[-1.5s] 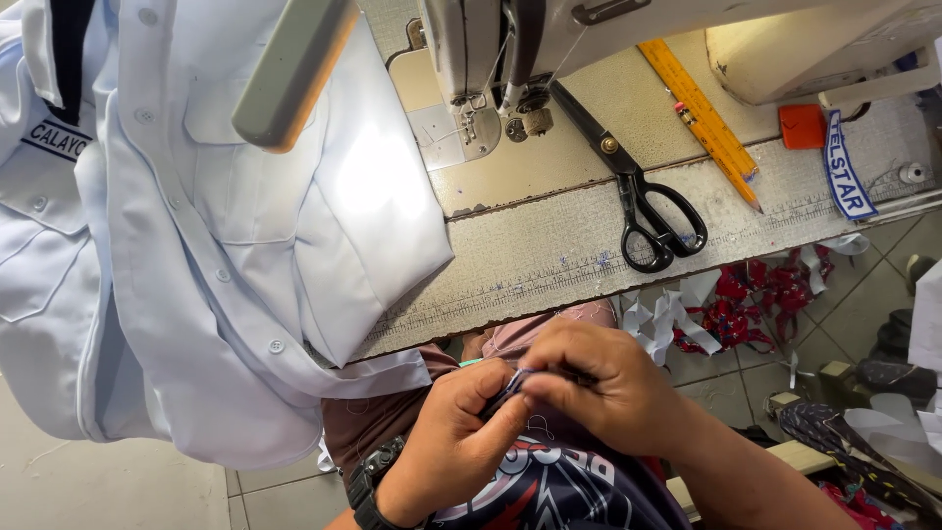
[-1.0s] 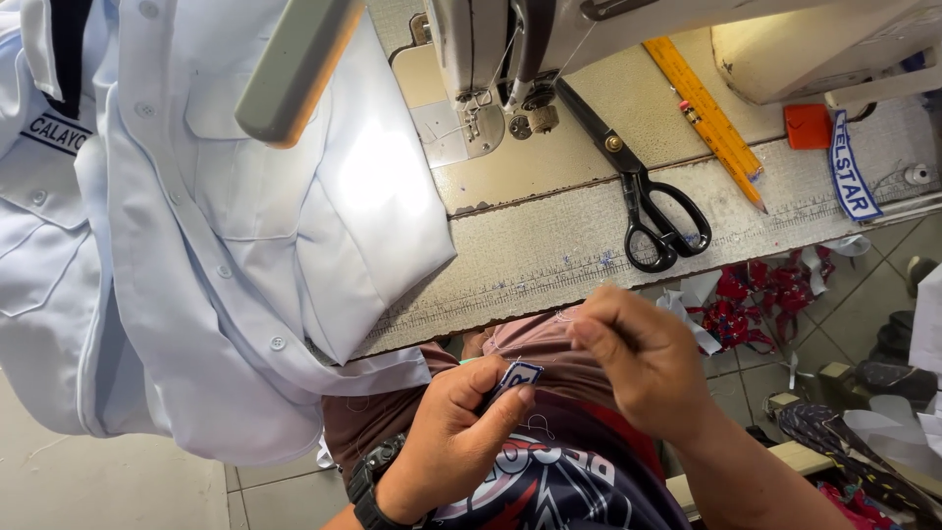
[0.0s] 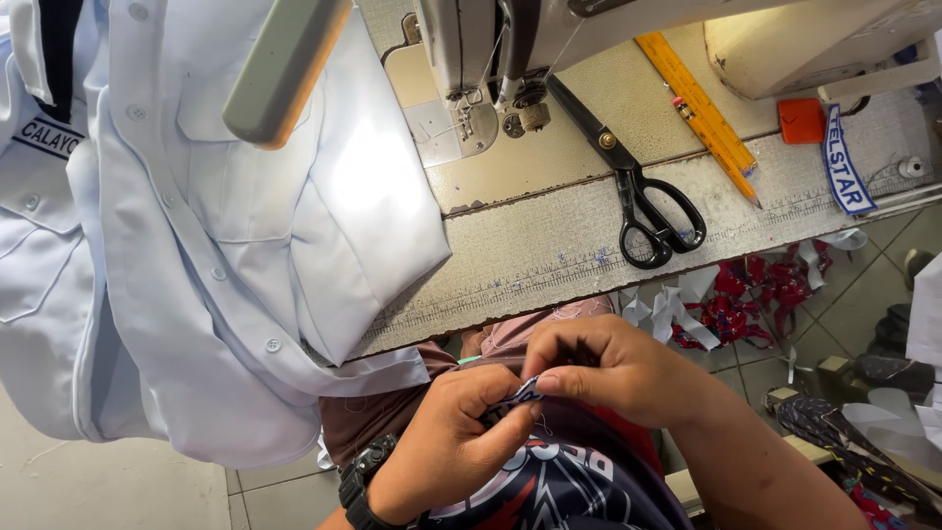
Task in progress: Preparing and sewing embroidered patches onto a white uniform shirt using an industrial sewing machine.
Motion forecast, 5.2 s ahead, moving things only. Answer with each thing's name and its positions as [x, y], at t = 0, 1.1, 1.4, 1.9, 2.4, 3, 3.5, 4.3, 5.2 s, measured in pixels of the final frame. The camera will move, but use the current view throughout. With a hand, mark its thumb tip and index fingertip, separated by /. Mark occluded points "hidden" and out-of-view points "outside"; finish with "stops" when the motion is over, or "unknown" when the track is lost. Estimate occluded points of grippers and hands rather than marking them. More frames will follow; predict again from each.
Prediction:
blue and white TELSTAR strip patch: [520, 393] [511, 390] [522, 344] [464, 347] [461, 347] [471, 352] [474, 354] [484, 357] [491, 358]
small black thread snips: [580, 353] [576, 375] [587, 342] [586, 356] [618, 353] [616, 352] [630, 347] [573, 374] [610, 346]
left hand: [538, 404]/[512, 427] [527, 395]/[496, 417] [503, 396]/[507, 396] [493, 367]/[497, 379] [489, 363]/[491, 383] [502, 371]/[495, 392] [504, 374]/[512, 388] [522, 386]/[505, 407] [522, 392]/[521, 389]
right hand: [542, 382]/[534, 382] [532, 383]/[534, 373] [541, 347]/[546, 360] [540, 344]/[539, 348] [583, 326]/[583, 330] [567, 337]/[569, 343] [602, 314]/[596, 324] [531, 370]/[532, 354] [563, 341]/[558, 350]

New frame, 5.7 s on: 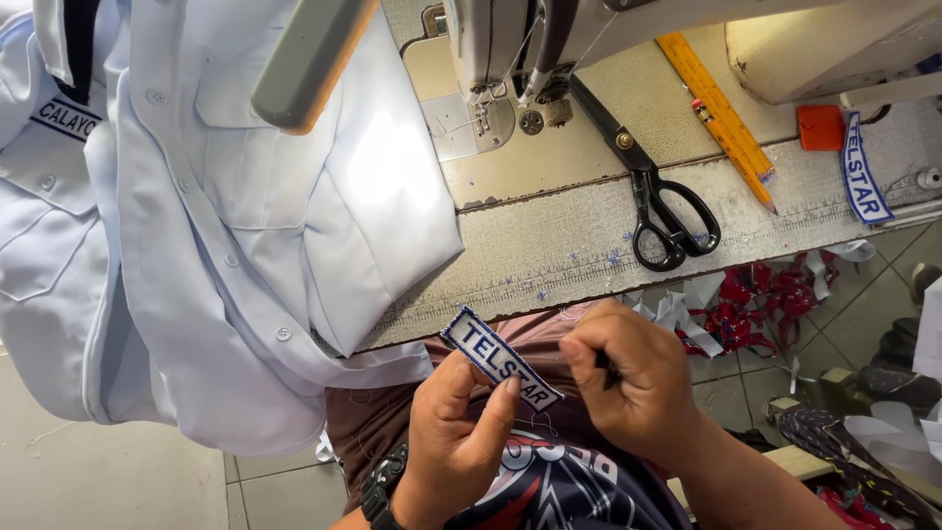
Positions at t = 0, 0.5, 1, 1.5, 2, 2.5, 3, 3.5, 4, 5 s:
blue and white TELSTAR strip patch: [500, 359] [499, 357] [501, 359] [513, 359] [508, 355] [506, 357] [509, 362] [519, 376] [507, 359] [514, 370]
small black thread snips: [606, 368] [612, 362] [790, 288] [603, 361] [630, 329] [588, 372] [581, 379] [599, 346] [575, 370] [619, 346]
left hand: [513, 379]/[516, 383] [511, 377]/[515, 386] [509, 377]/[510, 391] [528, 382]/[539, 364] [517, 379]/[510, 397] [524, 379]/[515, 394] [523, 389]/[527, 385] [523, 384]/[521, 395] [503, 375]/[510, 391] [504, 375]/[495, 407]
right hand: [562, 349]/[567, 359] [571, 351]/[574, 347] [750, 245]/[743, 266] [555, 368]/[548, 346] [572, 330]/[573, 348] [542, 365]/[543, 366] [538, 368]/[536, 371] [551, 334]/[548, 342] [525, 366]/[524, 362] [579, 329]/[579, 346]

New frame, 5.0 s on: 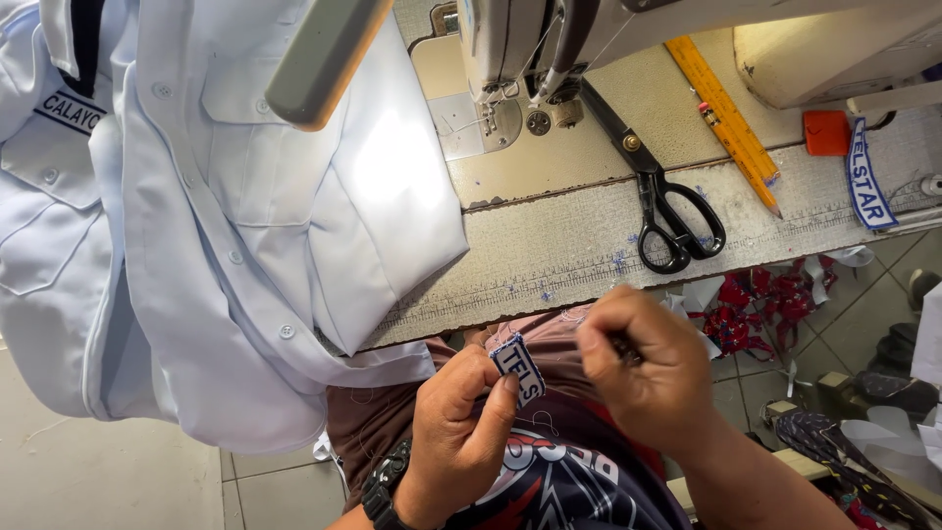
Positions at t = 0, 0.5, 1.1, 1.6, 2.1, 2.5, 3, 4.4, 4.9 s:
blue and white TELSTAR strip patch: [520, 371] [527, 396] [532, 401] [523, 403] [512, 415] [502, 412] [513, 423] [510, 393] [515, 391]
small black thread snips: [626, 349] [675, 304] [724, 298] [626, 326] [696, 265] [671, 289] [634, 324] [583, 359] [584, 359]
left hand: [510, 376]/[500, 408] [517, 389]/[498, 424] [523, 393]/[492, 424] [515, 392]/[482, 422] [508, 398]/[471, 423] [501, 391]/[464, 416] [512, 402]/[479, 427] [529, 392]/[494, 420] [532, 391]/[495, 419]
right hand: [585, 331]/[585, 348] [612, 300]/[608, 329] [653, 279]/[652, 303] [579, 337]/[582, 351] [671, 232]/[670, 256] [848, 193]/[825, 213] [588, 306]/[592, 319] [538, 356]/[533, 359] [538, 361]/[545, 376]

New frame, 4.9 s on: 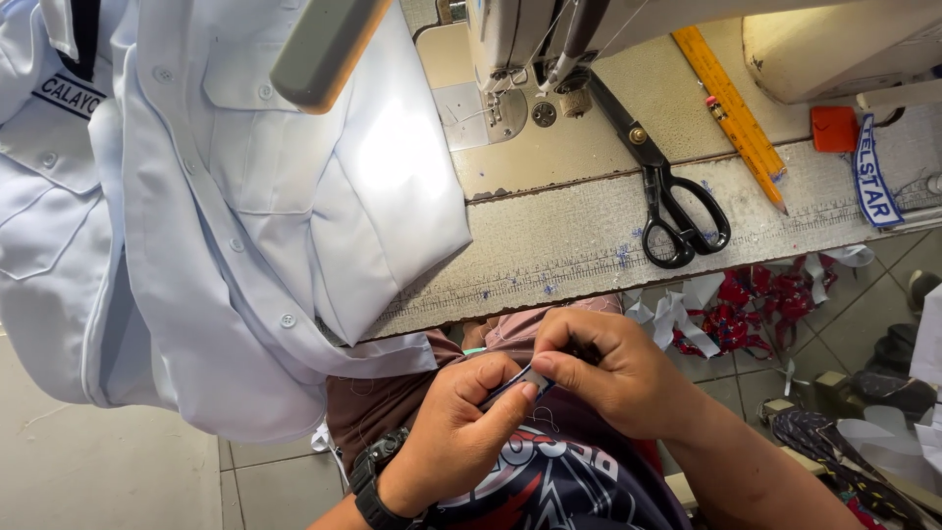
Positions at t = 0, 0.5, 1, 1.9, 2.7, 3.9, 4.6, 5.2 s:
blue and white TELSTAR strip patch: [517, 384] [536, 350] [521, 361] [532, 367] [557, 344] [492, 301] [492, 310] [491, 319]
small black thread snips: [586, 353] [606, 320] [590, 313] [620, 291] [627, 304] [593, 347] [573, 356] [779, 385]
left hand: [533, 385]/[496, 412] [528, 368]/[520, 397] [509, 363]/[533, 359] [528, 376]/[530, 388] [528, 357]/[530, 323] [493, 306]/[477, 315] [510, 326]/[501, 329] [510, 327]/[497, 331]
right hand: [540, 355]/[547, 370] [554, 321]/[557, 341] [546, 324]/[551, 332] [562, 300]/[564, 313] [582, 314]/[578, 326] [553, 338]/[544, 345] [535, 351]/[533, 362] [577, 335]/[571, 359]

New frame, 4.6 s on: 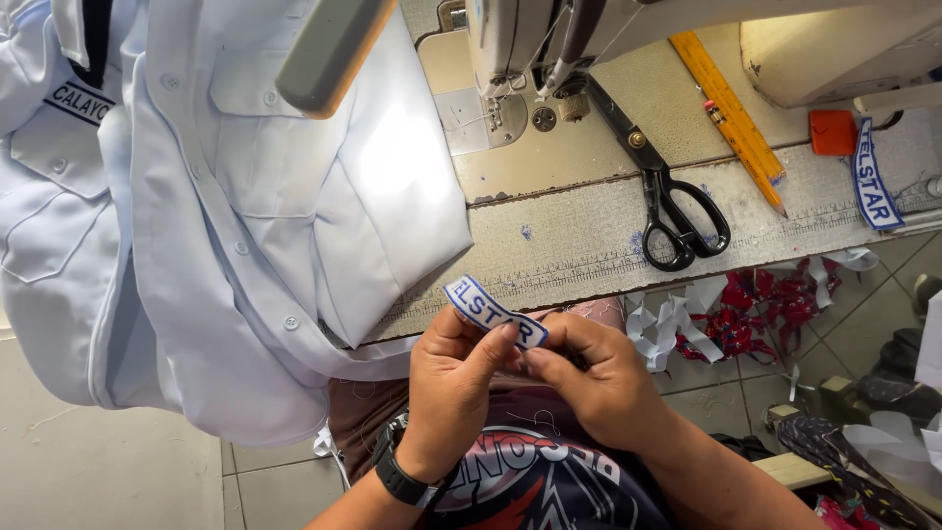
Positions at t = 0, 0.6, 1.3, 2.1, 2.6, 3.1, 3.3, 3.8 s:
blue and white TELSTAR strip patch: [495, 312] [494, 322] outside outside outside outside outside outside
blue and white TELSTAR strip patch: [871, 174] [871, 174] [871, 174] [871, 174] [871, 174] [871, 174] [874, 172] [808, 379]
small black thread snips: [575, 358] [782, 387] outside outside outside outside hidden hidden
left hand: [512, 328]/[504, 332] [513, 329]/[500, 333] [610, 316]/[589, 236] [550, 256]/[550, 242] [533, 273]/[529, 263] [807, 299]/[817, 259] [862, 256]/[871, 230] [806, 356]/[779, 359]
right hand: [538, 353]/[535, 364] [579, 338]/[574, 361] outside unknown

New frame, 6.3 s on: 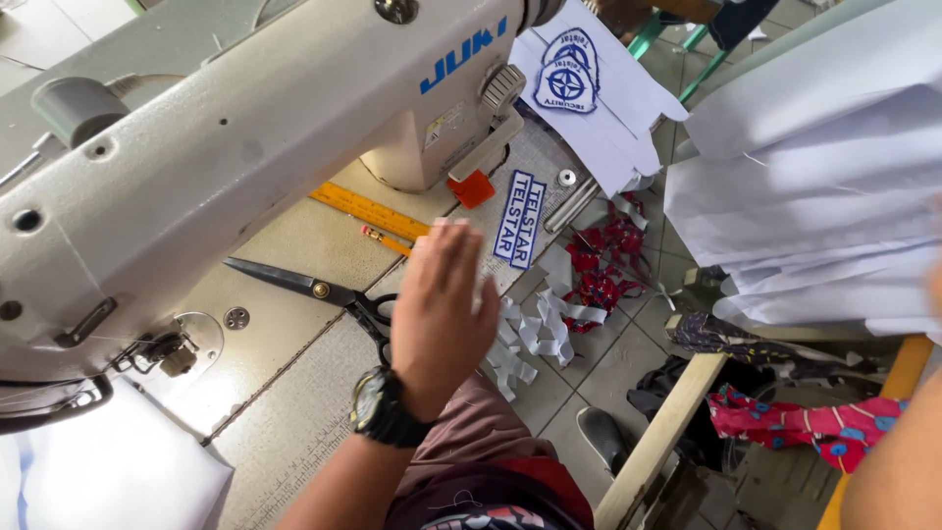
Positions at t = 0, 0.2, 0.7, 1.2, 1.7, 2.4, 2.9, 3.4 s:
small black thread snips: hidden hidden hidden hidden [620, 233] [381, 477] [371, 450] hidden
Telstar Security shield patch: [565, 85] [565, 85] [565, 85] [568, 86] [521, 260] outside outside outside
left hand: [499, 282]/[490, 239] [520, 307]/[516, 258] [523, 321]/[525, 269] [543, 352]/[537, 307] [466, 382]/[474, 337] outside outside outside

